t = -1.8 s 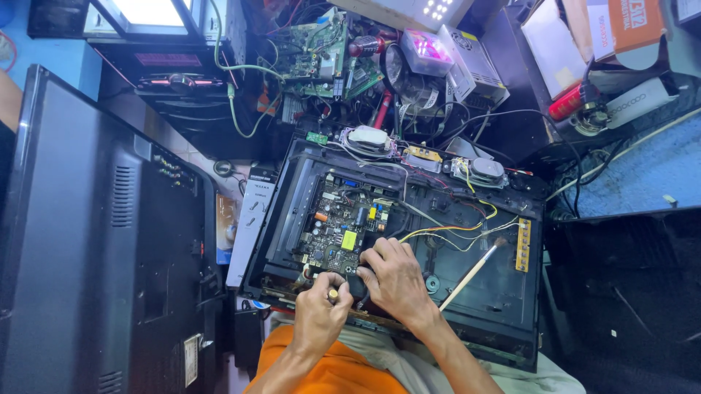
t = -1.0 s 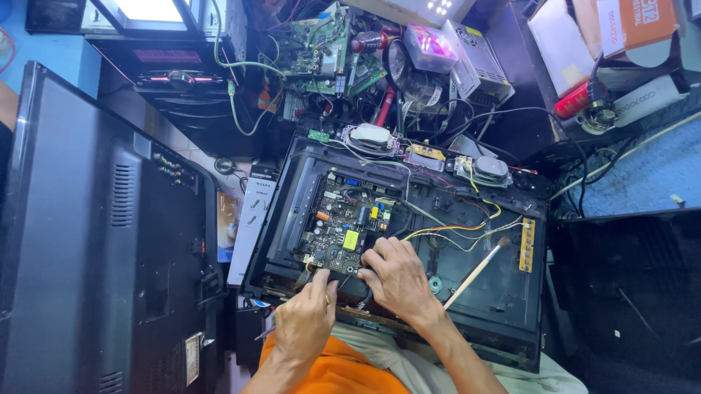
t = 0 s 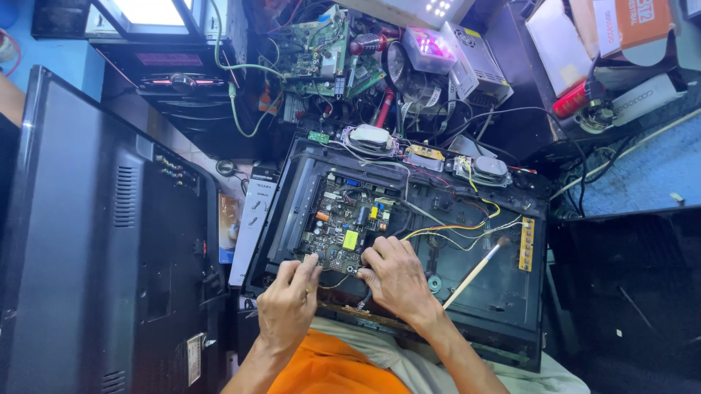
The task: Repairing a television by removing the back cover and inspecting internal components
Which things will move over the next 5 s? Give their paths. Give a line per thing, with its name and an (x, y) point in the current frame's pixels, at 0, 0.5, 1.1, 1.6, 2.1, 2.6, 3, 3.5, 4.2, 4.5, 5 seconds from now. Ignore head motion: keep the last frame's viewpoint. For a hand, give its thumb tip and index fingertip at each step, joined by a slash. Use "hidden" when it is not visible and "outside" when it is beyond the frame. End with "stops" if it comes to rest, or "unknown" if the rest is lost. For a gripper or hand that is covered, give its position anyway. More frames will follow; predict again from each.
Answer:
small screwdriver with yellow cap: hidden (314, 310) (329, 300) (327, 312) (328, 312) (317, 273) (332, 252) (336, 243) (342, 271) (334, 251) (311, 246)
black cable: hidden hidden hidden hidden (369, 261) (375, 251) (382, 243) stops
left hand: (319, 269)/(315, 255) (324, 293)/(326, 274) (343, 292)/(346, 289) (353, 304)/(352, 279) (353, 304)/(360, 286) (349, 262)/(362, 260) (370, 260)/(353, 225) (364, 237)/(359, 245) (372, 274)/(366, 268) (363, 254)/(359, 254) (342, 243)/(322, 227)
right hand: (357, 273)/(369, 265) (357, 273)/(369, 265) (358, 273)/(369, 264) (356, 276)/(366, 263) (383, 246)/(376, 245) (386, 251)/(388, 245) (420, 247)/(418, 244) (415, 247)/(414, 234) (394, 269)/(399, 268) (431, 275)/(429, 270) (406, 242)/(412, 229)

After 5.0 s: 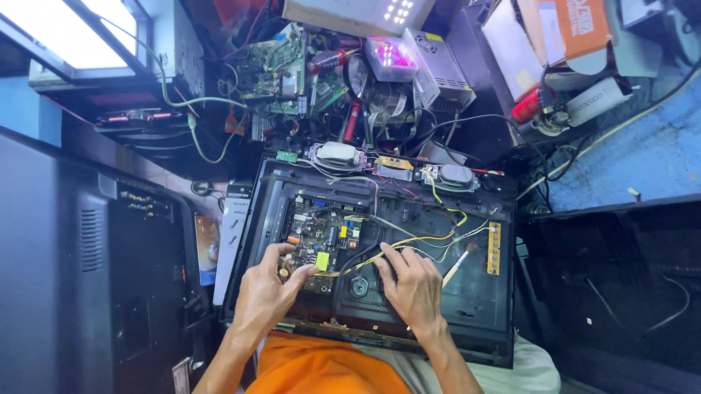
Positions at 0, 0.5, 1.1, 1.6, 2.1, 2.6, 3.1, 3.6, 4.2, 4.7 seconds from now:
small screwdriver with yellow cap: (284, 273) (278, 279) (282, 285) (288, 260) (293, 238) (295, 236) (295, 238) (293, 243) (268, 285) (302, 326)
left hand: (313, 267)/(294, 251) (305, 273)/(293, 261) (304, 274)/(300, 271) (297, 228)/(294, 223) (312, 230)/(306, 223) (313, 228)/(304, 219) (313, 229)/(305, 221) (318, 233)/(311, 224) (290, 272)/(287, 272) (325, 310)/(325, 301)
right hand: (377, 260)/(383, 245) (383, 258)/(387, 244) (383, 261)/(383, 248) (382, 261)/(384, 253) (423, 270)/(415, 258) (432, 273)/(427, 268) (450, 262)/(435, 265) (441, 258)/(437, 254) (390, 271)/(387, 266) (340, 294)/(336, 296)

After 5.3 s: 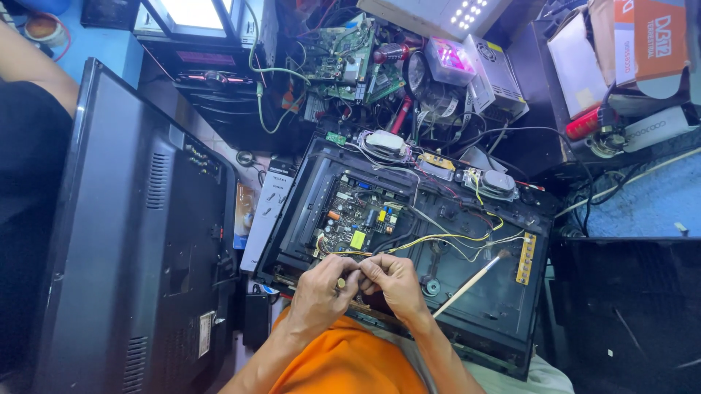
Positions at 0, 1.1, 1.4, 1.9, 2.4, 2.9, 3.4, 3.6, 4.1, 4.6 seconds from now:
small screwdriver with yellow cap: (341, 283) hidden hidden hidden hidden (342, 275) (339, 273) (326, 262) (337, 276) hidden
left hand: (356, 273)/(356, 272) (346, 270)/(346, 271) (348, 268)/(346, 271) (355, 272)/(350, 270) (358, 268)/(350, 270) (358, 271)/(352, 266) (351, 269)/(349, 259) (330, 269)/(341, 250) (357, 279)/(351, 267) (375, 283)/(376, 275)
right hand: (363, 263)/(360, 272) (373, 280)/(361, 265) (375, 281)/(365, 268) (370, 272)/(363, 263) (370, 273)/(365, 262) (369, 273)/(363, 261) (359, 275)/(361, 262) stops

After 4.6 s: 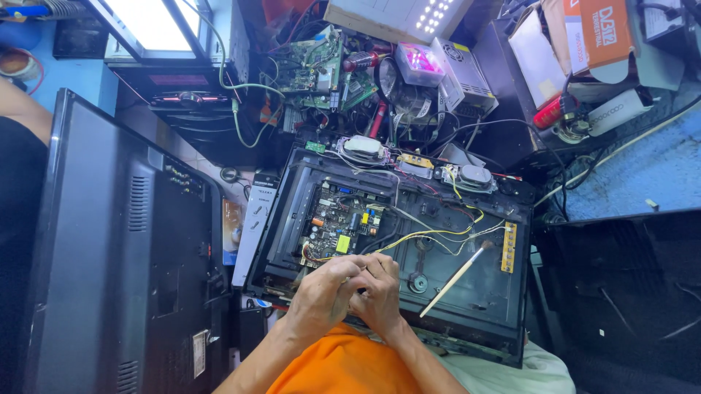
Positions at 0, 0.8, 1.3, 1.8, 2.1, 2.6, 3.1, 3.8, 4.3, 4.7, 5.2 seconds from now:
left hand: (358, 282)/(358, 274) (360, 278)/(362, 268) (350, 282)/(379, 254) (349, 280)/(364, 262) (342, 273)/(351, 251) (342, 279)/(347, 253) (332, 281)/(337, 257) (334, 271)/(346, 250) (348, 278)/(359, 250) (349, 275)/(364, 252) (353, 276)/(358, 249)

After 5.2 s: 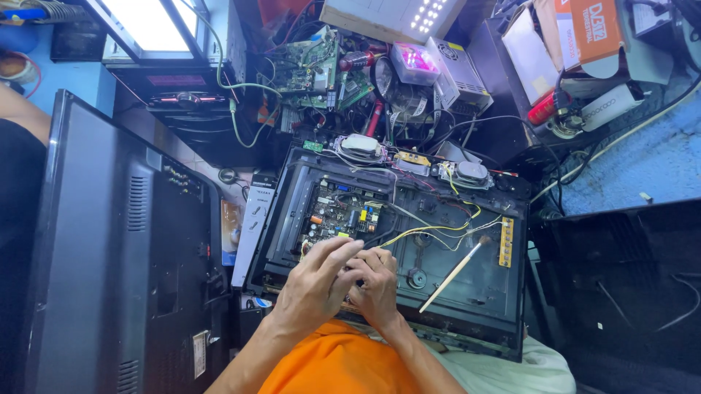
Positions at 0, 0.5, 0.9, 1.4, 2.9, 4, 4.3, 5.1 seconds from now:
left hand: (353, 270)/(358, 244) (351, 271)/(355, 250) (342, 271)/(354, 247) (345, 269)/(360, 243) (336, 258)/(354, 264) (335, 258)/(353, 260) (353, 249)/(333, 270) (336, 261)/(349, 264)

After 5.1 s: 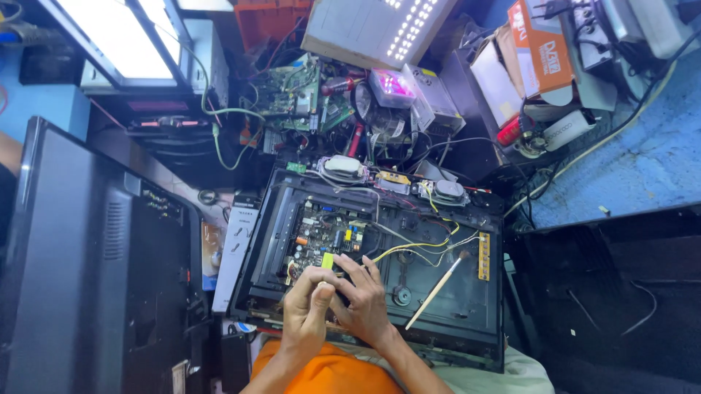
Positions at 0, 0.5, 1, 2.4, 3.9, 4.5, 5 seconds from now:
left hand: (326, 285)/(338, 286) (333, 281)/(330, 297) (344, 268)/(328, 305) (339, 268)/(327, 302) (343, 265)/(325, 297) (325, 281)/(336, 295) (345, 269)/(329, 293)

